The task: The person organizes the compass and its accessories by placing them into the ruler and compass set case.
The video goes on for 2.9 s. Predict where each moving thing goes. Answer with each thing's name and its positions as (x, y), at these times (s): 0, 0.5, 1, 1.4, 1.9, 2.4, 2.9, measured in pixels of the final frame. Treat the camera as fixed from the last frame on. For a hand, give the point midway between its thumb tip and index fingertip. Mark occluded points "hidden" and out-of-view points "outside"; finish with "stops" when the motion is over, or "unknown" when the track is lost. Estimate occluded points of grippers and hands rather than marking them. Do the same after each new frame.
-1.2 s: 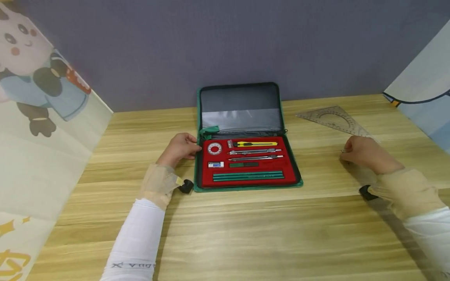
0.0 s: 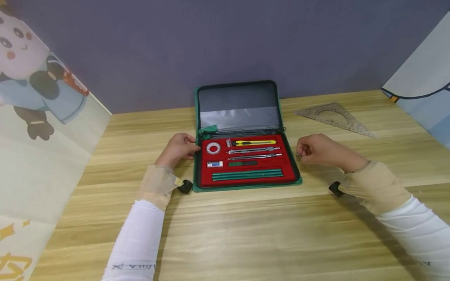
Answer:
small metal compass accessory: (297, 155) (274, 155) (272, 162) stops
right hand: (307, 157) (283, 157) (277, 162) (276, 163) (277, 164) (291, 147) (331, 118)

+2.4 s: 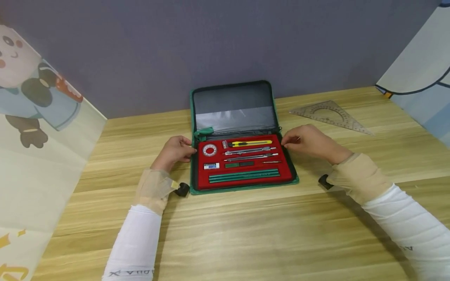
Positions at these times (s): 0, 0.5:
right hand: (287, 146) (326, 116)

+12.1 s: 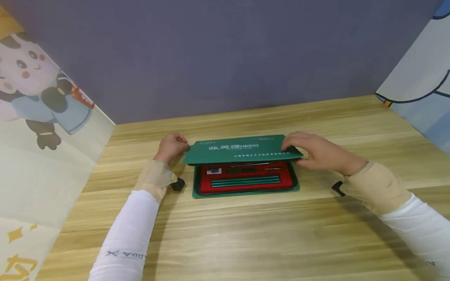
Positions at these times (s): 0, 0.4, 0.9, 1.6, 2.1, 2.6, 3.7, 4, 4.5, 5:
left hand: (188, 145) (194, 136) (244, 175) (248, 178) stops
right hand: (292, 156) (292, 178) (291, 180) (292, 141) (288, 139) (292, 142) (307, 167) (311, 182) (309, 198) (283, 200)

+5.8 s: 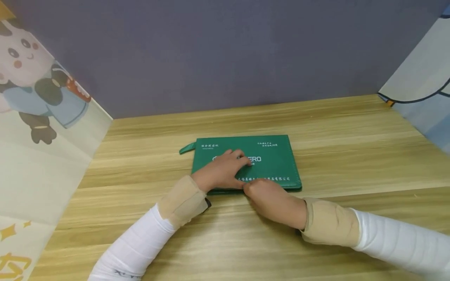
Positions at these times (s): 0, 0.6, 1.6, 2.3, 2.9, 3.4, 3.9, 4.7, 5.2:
green zippered compass set case: (245, 163) (245, 163) (246, 161) (244, 157) (240, 156) (239, 153) stops
left hand: (253, 177) (250, 176) (221, 142) (214, 147) (214, 161) (218, 168) (221, 168) (221, 154) (238, 151)
right hand: (252, 197) (244, 197) (247, 195) (267, 182) (278, 171) (278, 159) (274, 155) stops

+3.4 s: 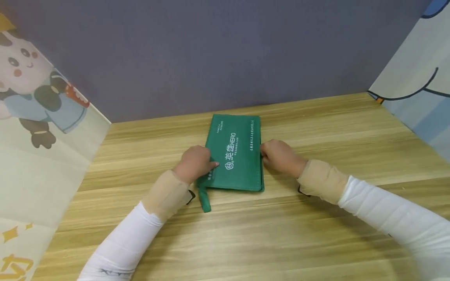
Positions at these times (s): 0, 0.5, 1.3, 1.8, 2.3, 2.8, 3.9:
left hand: (213, 167) (216, 168) (216, 153) (233, 151) stops
right hand: (270, 157) (267, 153) (268, 151) (270, 151) (271, 151) (277, 168) (273, 192)

